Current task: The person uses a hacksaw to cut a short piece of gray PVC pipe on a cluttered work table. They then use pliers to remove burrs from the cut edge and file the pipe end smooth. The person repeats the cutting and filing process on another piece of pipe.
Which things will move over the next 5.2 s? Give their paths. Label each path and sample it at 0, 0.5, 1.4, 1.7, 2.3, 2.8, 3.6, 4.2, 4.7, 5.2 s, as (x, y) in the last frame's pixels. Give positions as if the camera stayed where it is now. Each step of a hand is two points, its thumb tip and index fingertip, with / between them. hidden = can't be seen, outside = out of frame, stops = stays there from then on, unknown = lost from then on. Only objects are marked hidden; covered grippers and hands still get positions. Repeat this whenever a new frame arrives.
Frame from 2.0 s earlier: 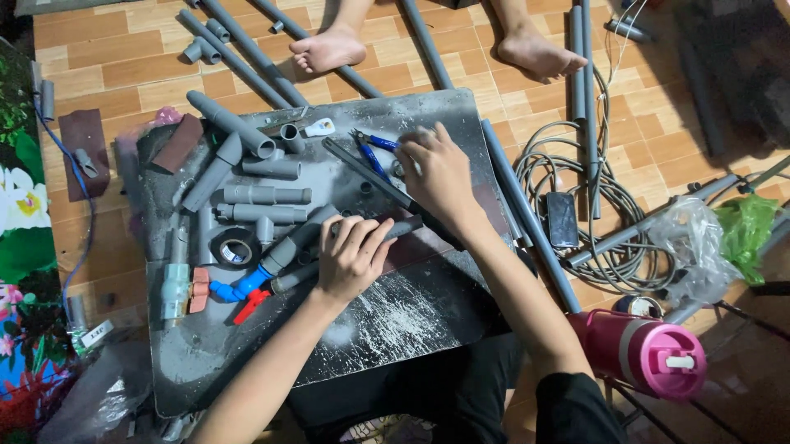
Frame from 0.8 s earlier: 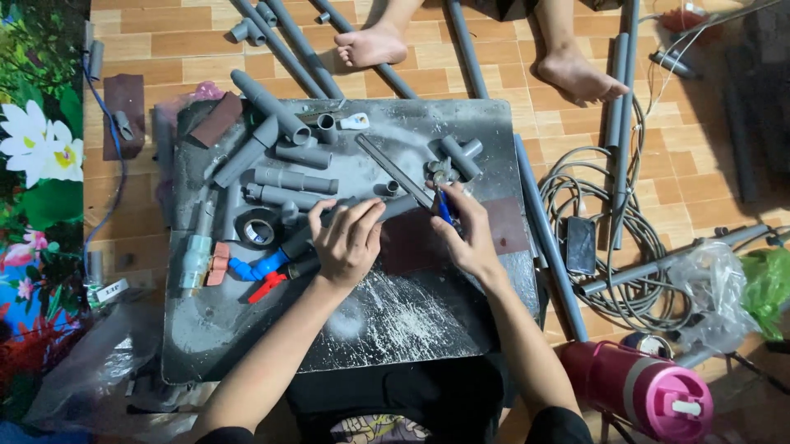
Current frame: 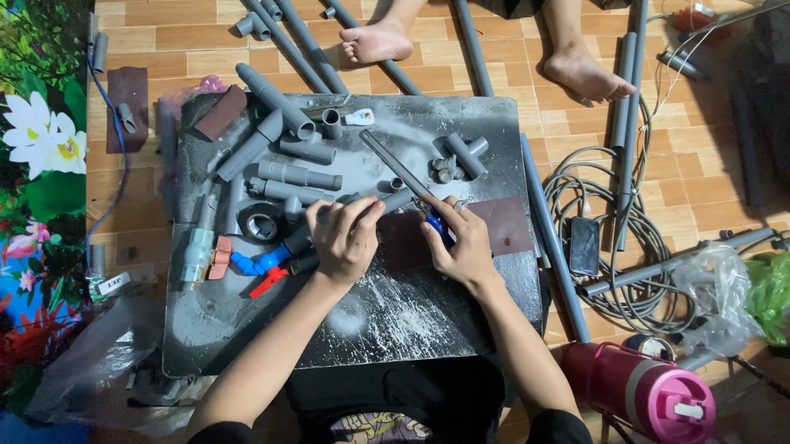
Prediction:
blue-handled cutting pliers: (436, 222) (434, 221) (436, 219) (436, 220) (437, 218) (441, 217) (451, 215) (434, 222) stops
left hand: (374, 204)/(387, 199) (392, 209)/(390, 196) (397, 209)/(392, 197) (398, 208)/(395, 197) (398, 210)/(395, 198) (395, 206)/(397, 199) (390, 208)/(396, 204) (390, 216)/(405, 211) stops
right hand: (423, 224)/(419, 197) (424, 223)/(420, 195) (426, 218)/(426, 192) (425, 219)/(424, 195) (426, 219)/(424, 192) (431, 216)/(432, 191) (439, 211)/(440, 185) (427, 219)/(429, 192) stops

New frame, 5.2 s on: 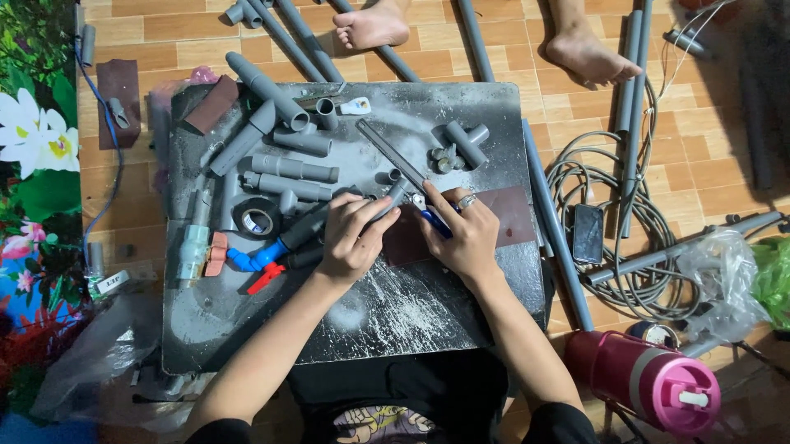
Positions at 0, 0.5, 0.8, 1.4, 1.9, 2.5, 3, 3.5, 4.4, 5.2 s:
blue-handled cutting pliers: (432, 216) (445, 212) (438, 213) (435, 215) (432, 215) (432, 214) (434, 214) (430, 212) (451, 210) (439, 217)
left hand: (384, 211)/(402, 206) (388, 207)/(402, 204) (392, 205)/(398, 203) (392, 205)/(397, 206) (392, 206)/(400, 209) (393, 205)/(406, 208) (392, 209)/(406, 210) (391, 211)/(406, 208) (381, 198)/(395, 196) (377, 198)/(398, 190)
right hand: (422, 216)/(424, 187) (434, 210)/(433, 183) (428, 210)/(432, 181) (425, 211)/(431, 182) (423, 212)/(425, 185) (425, 207)/(434, 182) (427, 205)/(434, 180) (427, 205)/(433, 182) (438, 203)/(439, 184) (424, 215)/(423, 198)

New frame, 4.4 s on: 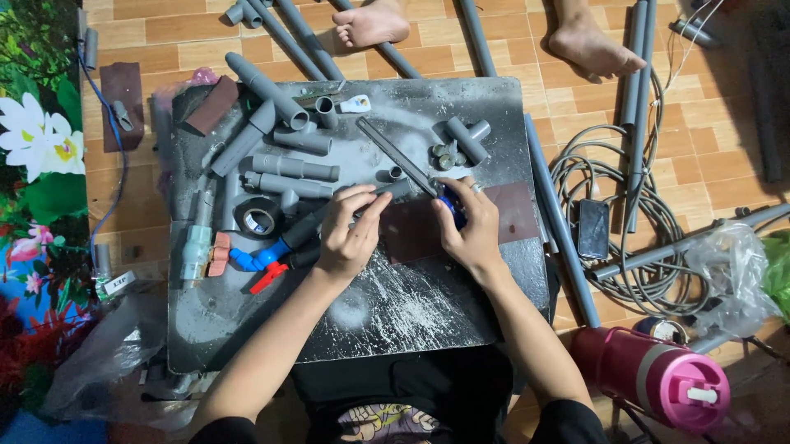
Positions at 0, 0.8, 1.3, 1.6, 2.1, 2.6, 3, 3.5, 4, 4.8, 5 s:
blue-handled cutting pliers: (449, 206) (437, 213) stops
right hand: (436, 199)/(437, 180) (422, 212)/(420, 195) (430, 212)/(423, 198) (423, 212)/(421, 195) (421, 213)/(418, 196) (426, 213)/(417, 202) (422, 212)/(417, 196) (423, 212)/(418, 196) (422, 212)/(417, 198) (428, 207)/(427, 190) (425, 210)/(424, 190)

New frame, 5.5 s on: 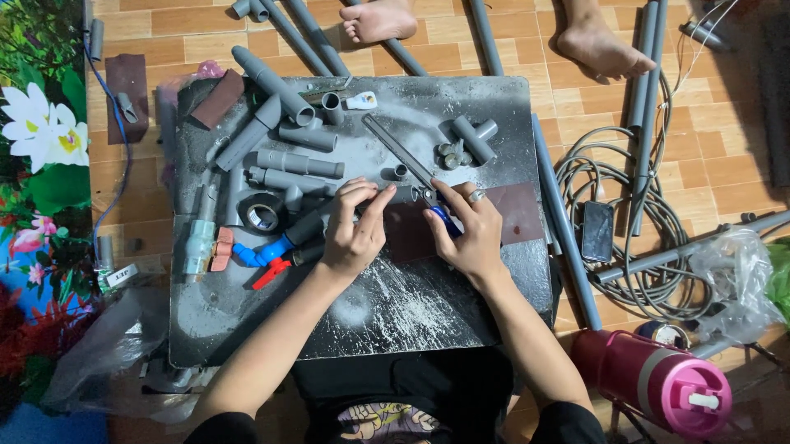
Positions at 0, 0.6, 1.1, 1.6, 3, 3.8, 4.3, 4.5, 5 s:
right hand: (428, 209)/(432, 180) (432, 209)/(435, 182) (431, 210)/(426, 195) stops

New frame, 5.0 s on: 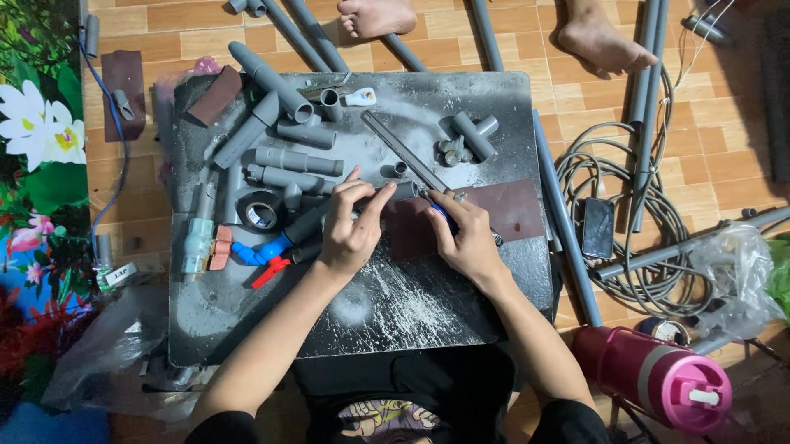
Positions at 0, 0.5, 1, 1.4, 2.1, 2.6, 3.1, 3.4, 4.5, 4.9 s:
blue-handled cutting pliers: (439, 210) (439, 210) (447, 207) (440, 211) (441, 210) (459, 189) (465, 189) (474, 184) stops
long metal file with black handle: (420, 169) (420, 169) (420, 169) (420, 169) (420, 169) (420, 169) (420, 169) (426, 184) (446, 262) (452, 269)
short gray PVC pipe: (394, 191) (394, 191) (392, 191) (393, 193) (394, 192) (408, 200) (419, 214) (412, 214) stops
left hand: (378, 188)/(397, 179) (379, 189)/(398, 180) (381, 189)/(395, 178) (381, 188)/(397, 179) (382, 190)/(398, 181) (407, 208)/(411, 193) (419, 218)/(422, 208) (407, 214)/(416, 209) (418, 219)/(415, 209) (422, 220)/(417, 209)
right hand: (431, 210)/(425, 194) (432, 210)/(426, 193) (439, 205)/(436, 189) (428, 211)/(426, 192) (434, 210)/(428, 194) (448, 192)/(462, 173) (473, 177)/(478, 182) (470, 225)/(474, 213) (469, 302)/(479, 310) (468, 308)/(478, 319)

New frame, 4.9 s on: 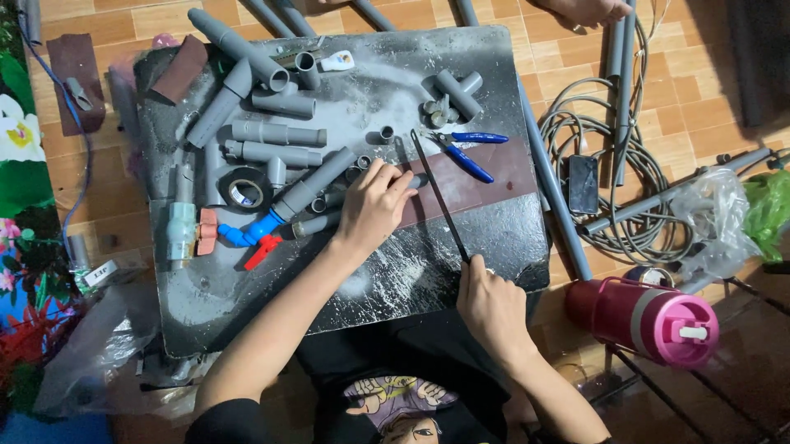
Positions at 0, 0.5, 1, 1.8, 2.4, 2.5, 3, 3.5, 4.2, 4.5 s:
long metal file with black handle: (453, 224) (441, 196) (445, 212) (448, 210) (435, 177) (441, 190) (450, 202) (450, 211) (447, 203) (437, 184)
right hand: (467, 267)/(478, 277) (456, 238)/(464, 247) (460, 260)/(470, 257) (467, 264)/(480, 269) (452, 218)/(464, 229) (454, 238)/(469, 240) (466, 254)/(481, 265) (468, 264)/(481, 274) (457, 249)/(473, 255) (446, 222)/(461, 230)

